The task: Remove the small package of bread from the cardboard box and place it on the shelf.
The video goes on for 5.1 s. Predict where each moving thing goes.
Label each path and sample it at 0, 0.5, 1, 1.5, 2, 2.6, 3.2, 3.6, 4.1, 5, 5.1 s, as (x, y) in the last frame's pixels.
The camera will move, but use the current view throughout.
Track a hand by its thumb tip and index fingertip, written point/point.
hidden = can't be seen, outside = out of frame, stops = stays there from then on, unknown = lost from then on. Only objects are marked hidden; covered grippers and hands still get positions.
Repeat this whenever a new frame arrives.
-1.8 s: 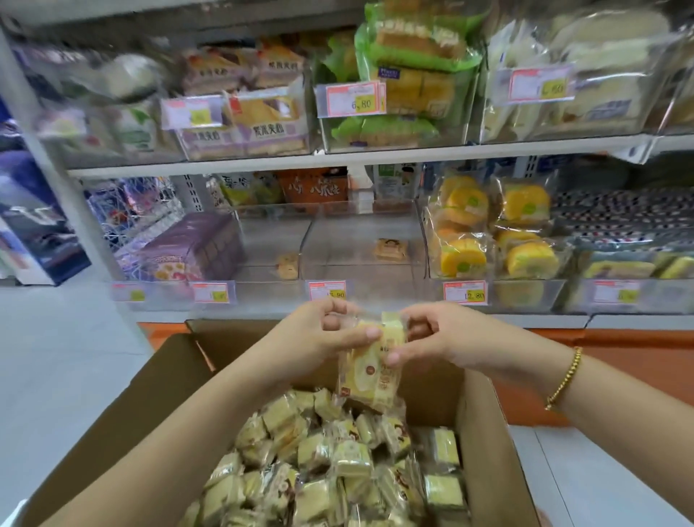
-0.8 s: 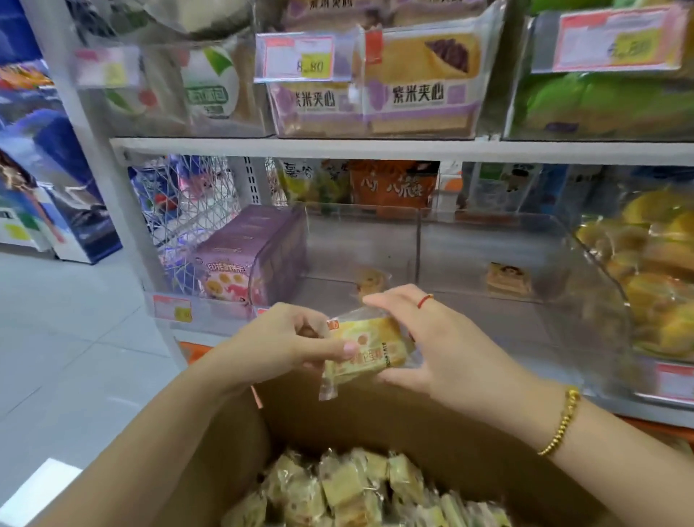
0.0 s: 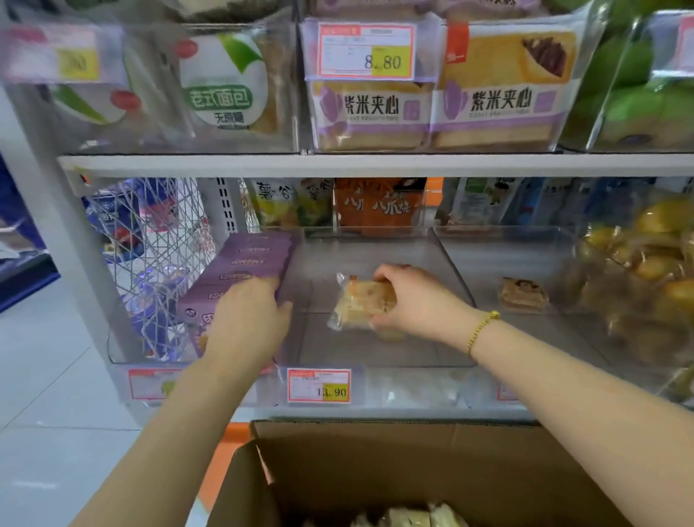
small yellow-label bread packet: (364, 302) (325, 294) (317, 292) (329, 290) (329, 290) (329, 290) (329, 290) (324, 297) stops
small yellow-label bread packet: (390, 332) (390, 332) (390, 332) (390, 332) (386, 329) (386, 301) (383, 299) (382, 298) (379, 296) (365, 300) (364, 301)
right hand: (364, 323)/(371, 291) (333, 305)/(339, 284) (334, 302)/(332, 281) (381, 281)/(383, 288) (405, 325)/(358, 317) (394, 290)/(398, 290) (352, 283)/(350, 266) (332, 298)/(317, 285) (367, 285)/(393, 272) (320, 313)/(351, 264) (319, 309)/(356, 265)

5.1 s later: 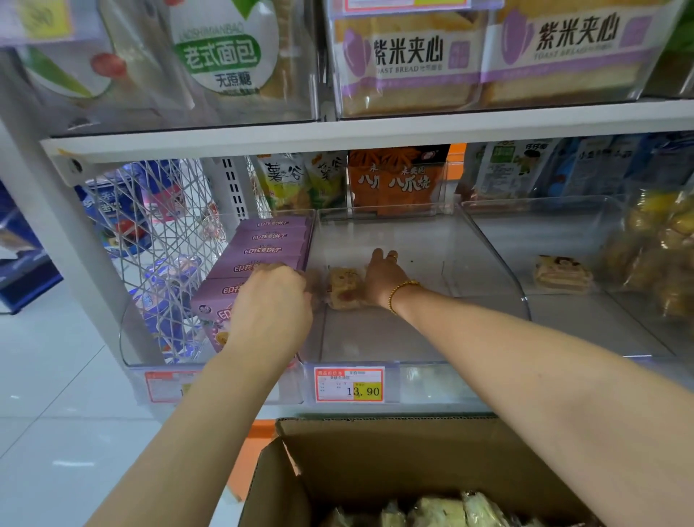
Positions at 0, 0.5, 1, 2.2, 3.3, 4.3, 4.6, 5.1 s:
small yellow-label bread packet: hidden outside outside outside outside (427, 283) (421, 290) (425, 283)
small brown-label bread packet: hidden outside outside outside outside (589, 300) (562, 303) (522, 296)
left hand: (302, 285)/(297, 294) (413, 380)/(397, 370) outside outside outside (426, 276)/(423, 258) (422, 304)/(419, 277) (407, 283)/(408, 262)
right hand: (341, 297)/(378, 249) (441, 416)/(468, 438) outside outside outside (594, 298)/(589, 296) (572, 297)/(564, 291) (529, 298)/(527, 302)

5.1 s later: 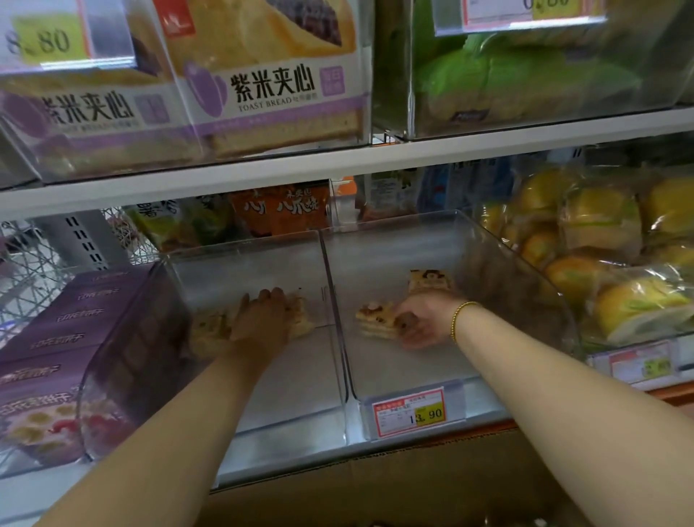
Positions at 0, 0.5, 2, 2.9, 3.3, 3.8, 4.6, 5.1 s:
small brown-label bread packet: (381, 319) (361, 300) (362, 308) stops
small yellow-label bread packet: hidden hidden hidden outside outside outside (364, 472) (196, 373)
small yellow-label bread packet: hidden hidden outside outside outside outside outside (254, 342)
left hand: (278, 318)/(280, 295) (274, 322)/(285, 302) (350, 489)/outside outside outside outside outside/(368, 461) (184, 377)/(186, 387)
right hand: (390, 320)/(391, 324) (371, 317)/(366, 314) (424, 462)/(430, 445) outside outside outside outside/(497, 507) (247, 330)/(273, 325)

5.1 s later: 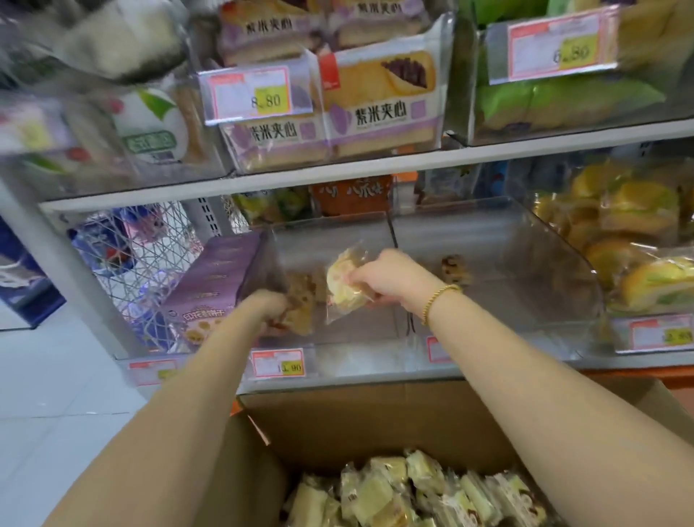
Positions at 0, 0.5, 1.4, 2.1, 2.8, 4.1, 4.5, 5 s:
small yellow-label bread packet: (298, 308) (295, 322) (301, 319) (295, 317) stops
small yellow-label bread packet: (347, 283) (343, 316) (331, 314) stops
small brown-label bread packet: (462, 515) (462, 515) (462, 515) (462, 515) (462, 515) (459, 486) (436, 473) (465, 469)
small brown-label bread packet: (517, 499) (517, 499) (517, 499) (517, 499) (517, 499) (518, 497) (505, 487) (514, 477)
left hand: (290, 309)/(293, 315) (296, 321)/(297, 305) (301, 322)/(313, 304) (384, 440)/(360, 457) (427, 461)/(425, 437) (474, 494)/(442, 483) (445, 488)/(433, 493) (473, 483)/(450, 487)
right hand: (342, 275)/(356, 276) (349, 308)/(350, 305) (349, 317)/(342, 299) (411, 403)/(417, 417) (465, 515)/outside (528, 488)/(536, 505) (507, 486)/(508, 495) (508, 477)/(531, 494)

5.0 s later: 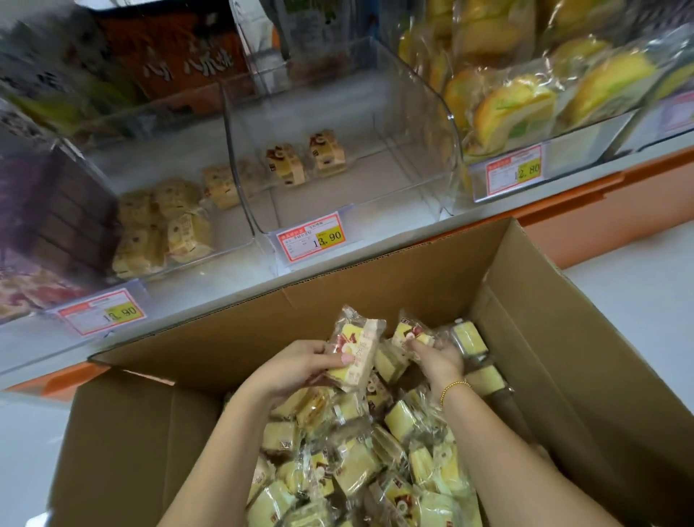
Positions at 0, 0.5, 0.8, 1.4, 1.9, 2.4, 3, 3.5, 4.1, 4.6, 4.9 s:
small brown-label bread packet: (355, 350) (303, 197) (318, 138) (308, 198) (308, 200) (311, 202) (293, 191) stops
small brown-label bread packet: (413, 336) (424, 201) (371, 121) (363, 176) (344, 177) (343, 177) (337, 172) stops
small yellow-label bread packet: (356, 467) (356, 467) (356, 467) (356, 467) (356, 467) (356, 467) (356, 467) (356, 467) (357, 460) (358, 433) (350, 413)
small yellow-label bread packet: hidden hidden hidden hidden hidden hidden (448, 481) (448, 481) (416, 477) (420, 463) (420, 462)
left hand: (357, 362)/(345, 368) (310, 220)/(318, 213) (315, 135)/(303, 156) (316, 196)/(323, 174) (305, 206)/(311, 181) (312, 193)/(302, 177) (316, 291)/(301, 330) (346, 475)/(340, 461) (357, 478)/(344, 463) (344, 448)/(357, 422) (339, 415)/(356, 399)
right hand: (406, 339)/(427, 344) (425, 201)/(444, 146) (362, 106)/(366, 84) (358, 171)/(357, 150) (349, 182)/(355, 177) (358, 179)/(351, 168) (355, 295)/(378, 303) (425, 440)/(427, 434) (428, 481)/(434, 465) (434, 452)/(439, 436) (424, 469)/(438, 451)

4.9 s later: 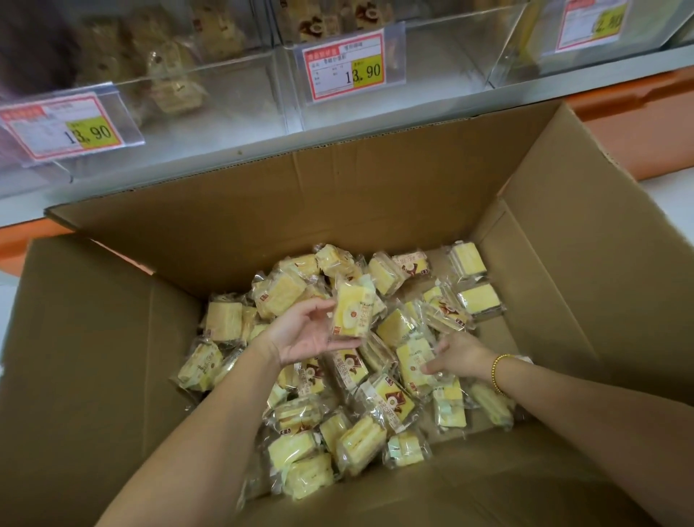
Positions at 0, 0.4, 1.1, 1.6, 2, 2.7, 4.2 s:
small yellow-label bread packet: (354, 309) (346, 275) outside outside outside outside (85, 67)
small yellow-label bread packet: (416, 363) (416, 361) outside (179, 16) (198, 46) (205, 48) (205, 48)
left hand: (345, 306)/(358, 299) (357, 283)/(354, 285) outside/(35, 53) outside outside/(1, 77) outside (64, 71)/(85, 97)
right hand: (420, 369)/(433, 355) (408, 367)/(430, 358) (335, 32)/outside outside (200, 13)/(217, 23) outside/(35, 31) (98, 70)/(118, 100)

